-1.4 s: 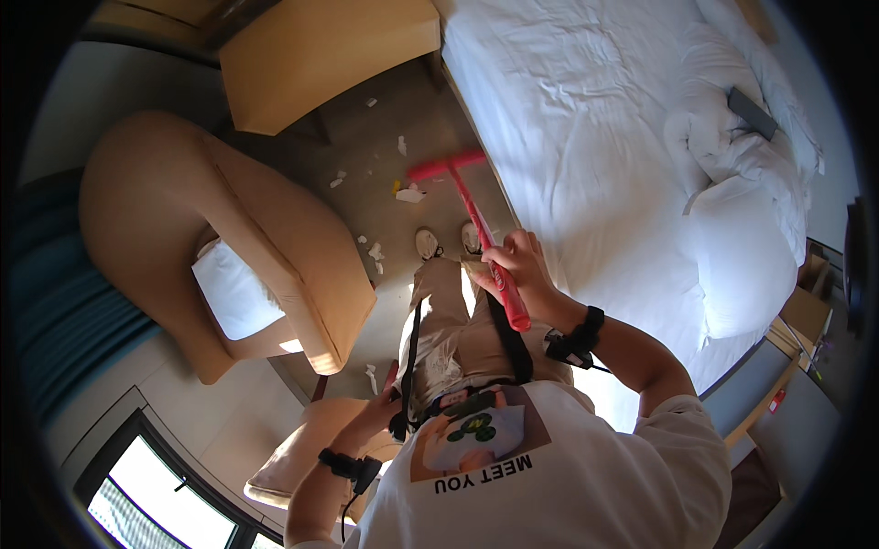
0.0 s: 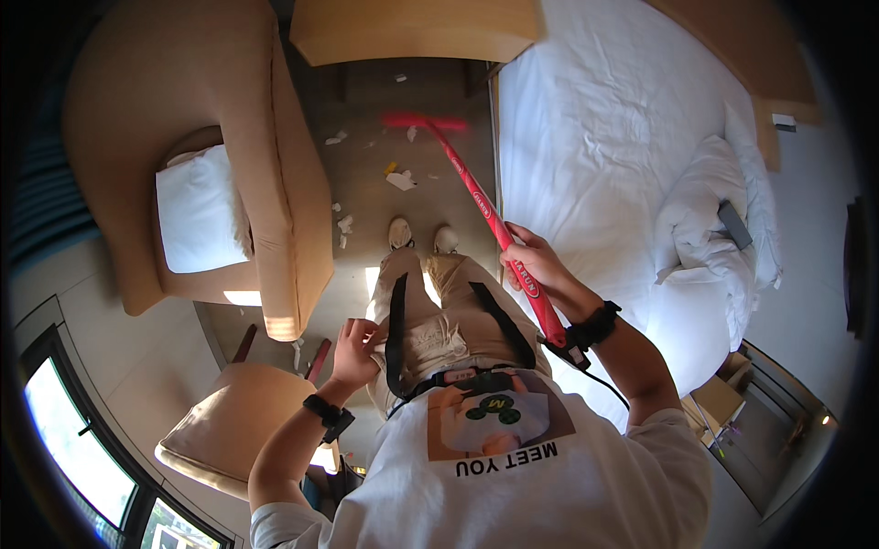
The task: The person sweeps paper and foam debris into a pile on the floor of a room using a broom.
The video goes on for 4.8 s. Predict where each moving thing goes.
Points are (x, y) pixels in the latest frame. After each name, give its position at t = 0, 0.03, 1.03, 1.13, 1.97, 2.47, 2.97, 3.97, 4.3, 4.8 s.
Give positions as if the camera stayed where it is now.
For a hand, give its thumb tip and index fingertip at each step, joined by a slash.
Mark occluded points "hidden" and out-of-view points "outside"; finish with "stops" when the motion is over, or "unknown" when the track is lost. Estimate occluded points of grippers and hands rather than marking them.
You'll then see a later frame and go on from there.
red broom: (481, 200) (481, 198) (434, 140) (429, 134) (411, 121) (392, 172) (404, 228) (403, 286) (391, 296) (419, 352)
left hand: (378, 343)/(373, 332) (378, 346)/(371, 332) (366, 335)/(373, 326) (357, 339)/(368, 318) (427, 180)/(437, 199) (431, 261)/(445, 276) (462, 367)/(481, 375) (434, 376)/(432, 363) (447, 385)/(459, 386) (459, 440)/(453, 428)
right hand: (505, 254)/(496, 232) (503, 252)/(494, 228) (439, 180)/(447, 152) (434, 168)/(441, 143) (408, 138)/(407, 141) (396, 210)/(392, 205) (426, 304)/(430, 286) (399, 290)/(406, 290) (409, 331)/(410, 327) (423, 361)/(432, 360)

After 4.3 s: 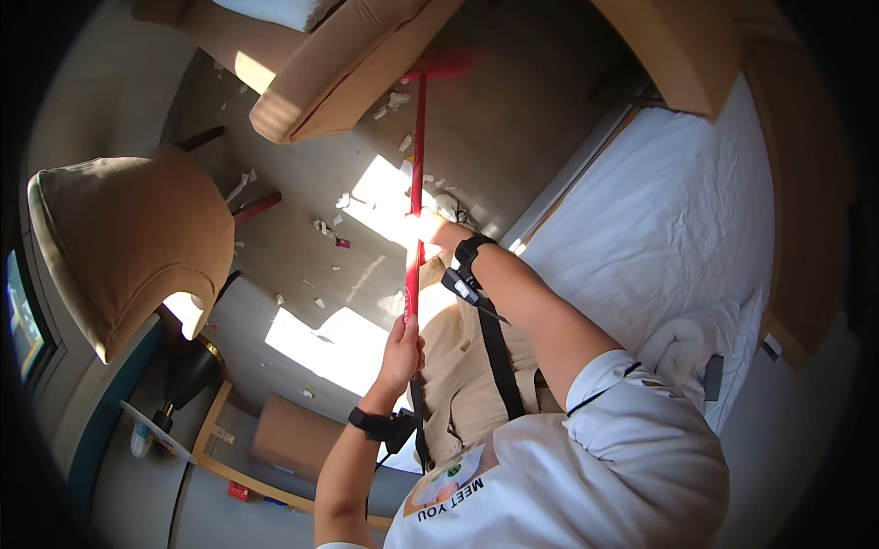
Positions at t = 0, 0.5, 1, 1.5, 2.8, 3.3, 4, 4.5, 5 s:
red broom: (416, 192) (409, 273) (358, 305) (435, 290) (290, 406) (353, 394) (298, 401) (254, 393) (194, 276)
left hand: (408, 334)/(418, 344) (391, 412)/(384, 390) (355, 421)/(350, 397) (399, 375)/(398, 352) (284, 487)/(280, 466) (335, 450)/(330, 441) (292, 470)/(286, 459) (282, 492)/(266, 481) (179, 381)/(203, 376)
right hand: (399, 244)/(399, 242) (399, 287)/(404, 294) (356, 324)/(363, 331) (434, 296)/(429, 302) (290, 413)/(294, 416) (369, 367)/(364, 374) (301, 380)/(302, 390) (264, 375)/(265, 380) (215, 264)/(223, 274)

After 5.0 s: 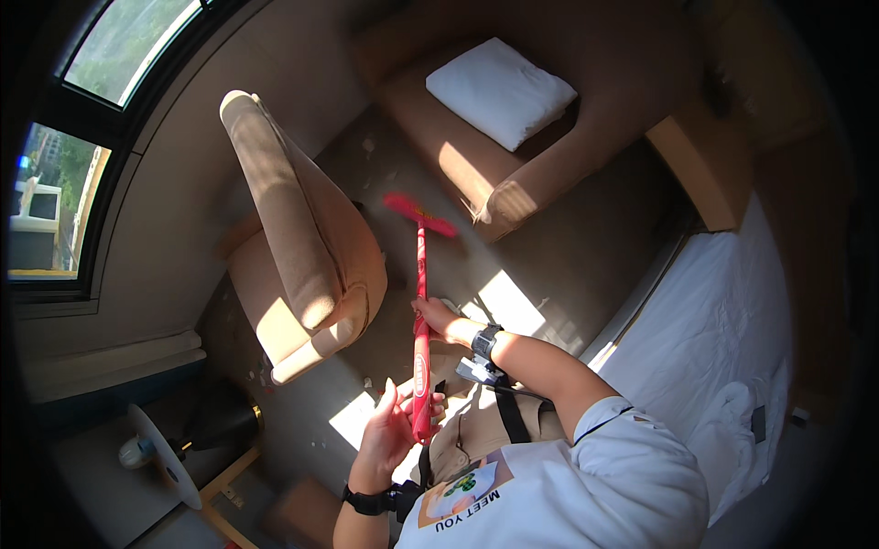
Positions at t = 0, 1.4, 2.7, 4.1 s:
red broom: (422, 295) (407, 212) (426, 259) (461, 281)
left hand: (389, 383)/(425, 383) (442, 276)/(452, 278) (468, 342)/(492, 333) (510, 356)/(505, 350)
right hand: (413, 300)/(416, 312) (419, 248)/(427, 251) (443, 305)/(457, 298) (472, 314)/(481, 305)

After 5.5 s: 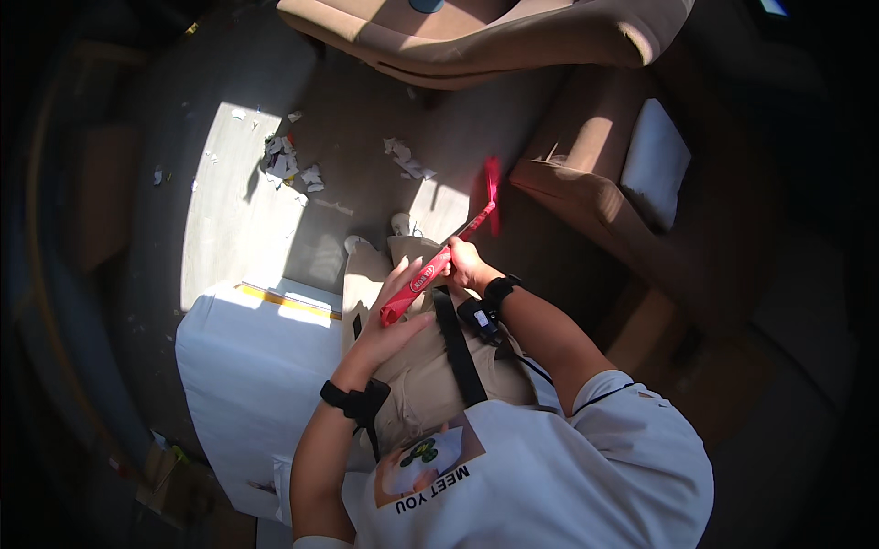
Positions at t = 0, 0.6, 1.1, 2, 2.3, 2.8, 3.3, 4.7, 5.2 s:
red broom: (466, 233) (240, 236) (197, 244) (326, 132) (341, 107) (284, 120) (312, 143) (194, 164) (283, 227)
left hand: (419, 302)/(410, 261) (176, 328)/(180, 317) (136, 301)/(144, 301) (289, 177)/(304, 171) (295, 140)/(311, 134) (235, 232)/(231, 224) (281, 287)/(267, 259) (152, 263)/(155, 253) (243, 322)/(236, 307)
right hand: (448, 239)/(442, 249) (243, 251)/(245, 263) (209, 251)/(207, 263) (346, 103)/(353, 107) (368, 75)/(368, 87) (286, 140)/(298, 142) (313, 185)/(332, 183) (211, 191)/(215, 197) (309, 219)/(313, 229)

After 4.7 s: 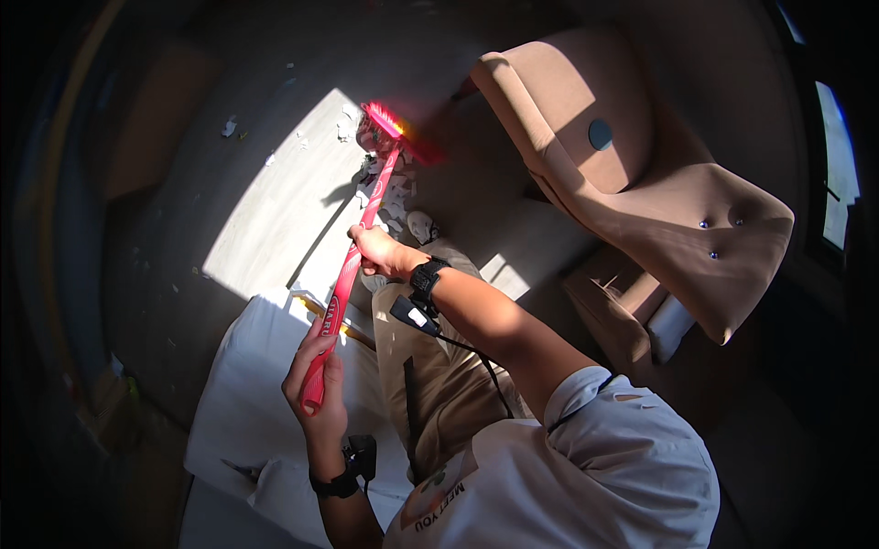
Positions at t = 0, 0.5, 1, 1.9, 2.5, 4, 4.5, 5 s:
red broom: (368, 220) (440, 321) (342, 378) (376, 346) (422, 118) outside (462, 1) outside
left hand: (336, 353)/(333, 336) (410, 413)/(403, 397) (324, 489)/(318, 482) (359, 482)/(337, 461) (382, 174)/(383, 172) outside outside outside
right hand: (350, 233)/(357, 245) (433, 295)/(435, 307) (333, 351)/(342, 363) (343, 321)/(349, 336) (481, 123)/(497, 107) (445, 71)/(446, 78) (448, 38)/(450, 47) outside

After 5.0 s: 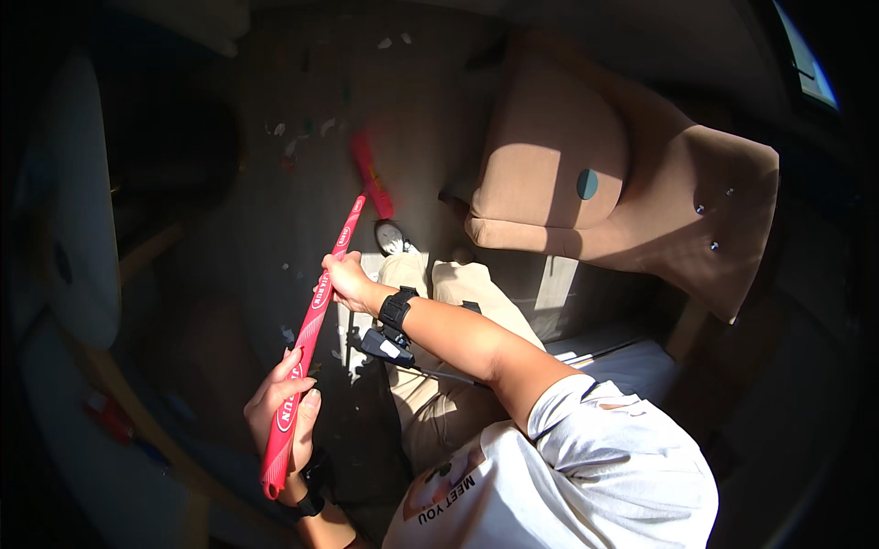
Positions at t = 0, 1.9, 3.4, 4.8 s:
red broom: (339, 250) (314, 48) (321, 152) (356, 406)
left hand: (322, 409)/(309, 398) (307, 93)/(286, 75) (364, 260)/(347, 249) (438, 473)/(427, 474)
right hand: (321, 269)/(326, 272) (319, 64)/(319, 77) (339, 169)/(348, 174) (385, 395)/(398, 388)

